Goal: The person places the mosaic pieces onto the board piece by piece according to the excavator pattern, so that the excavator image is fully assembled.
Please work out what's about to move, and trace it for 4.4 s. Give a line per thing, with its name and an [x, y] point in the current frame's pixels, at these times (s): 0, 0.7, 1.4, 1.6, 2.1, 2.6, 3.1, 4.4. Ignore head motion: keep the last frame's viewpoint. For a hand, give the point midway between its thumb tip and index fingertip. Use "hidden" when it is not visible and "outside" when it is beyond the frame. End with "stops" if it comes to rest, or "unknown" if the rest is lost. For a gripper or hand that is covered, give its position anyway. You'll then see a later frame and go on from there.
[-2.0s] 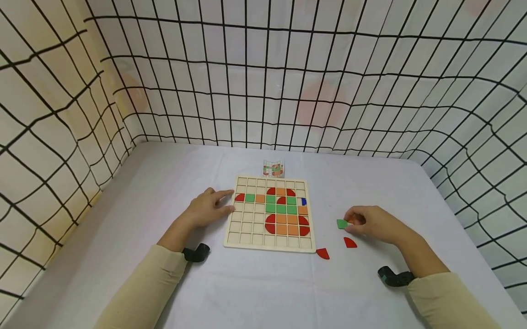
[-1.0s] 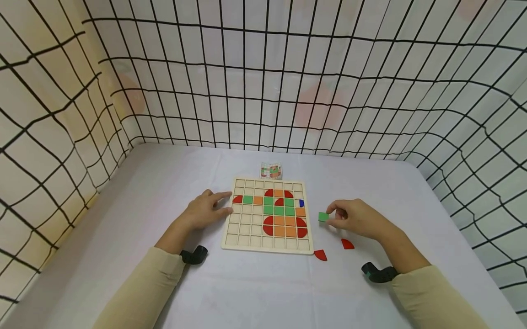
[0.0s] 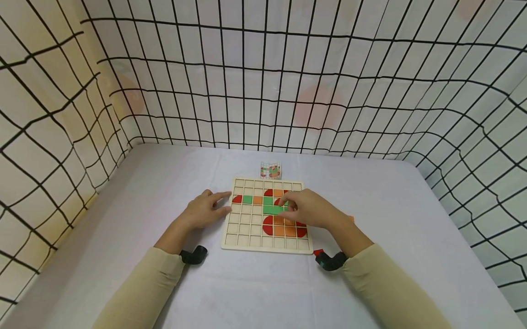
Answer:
green square tile: [278, 210] [245, 210] [235, 207] stops
right hand: [283, 213] [251, 212] [242, 208] [242, 209] [243, 208] [277, 201] [336, 208] [351, 222]

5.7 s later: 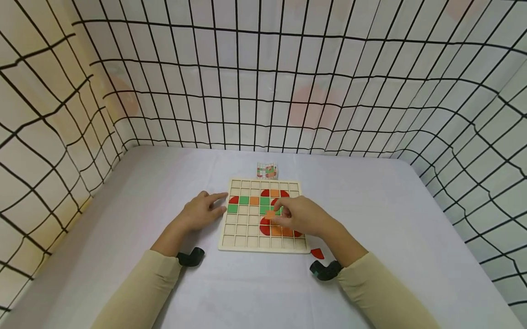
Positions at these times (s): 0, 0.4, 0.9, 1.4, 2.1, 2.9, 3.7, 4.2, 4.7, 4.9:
orange square tile: [271, 216] [239, 219] [231, 218] stops
red quarter-circle tile: [317, 253] [317, 253] [317, 253] [317, 253] [317, 253] [319, 247] [289, 234] [237, 231] [230, 228] [230, 228]
right hand: [277, 218] [247, 221] [238, 219] [245, 216] [303, 218] [326, 251] [295, 239] [244, 234] [236, 231] [235, 230]

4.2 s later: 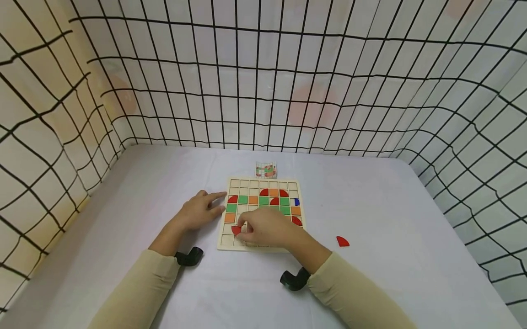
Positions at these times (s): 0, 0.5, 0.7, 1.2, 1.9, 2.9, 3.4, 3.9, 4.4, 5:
red quarter-circle tile: [343, 241] [343, 241] [343, 241] [343, 241] [343, 241] [342, 241] [340, 234] [340, 237] [331, 233] [274, 228]
right hand: [243, 233] [235, 230] [234, 230] [234, 230] [267, 222] [344, 242] [341, 236] [341, 238] [330, 235] [273, 232]

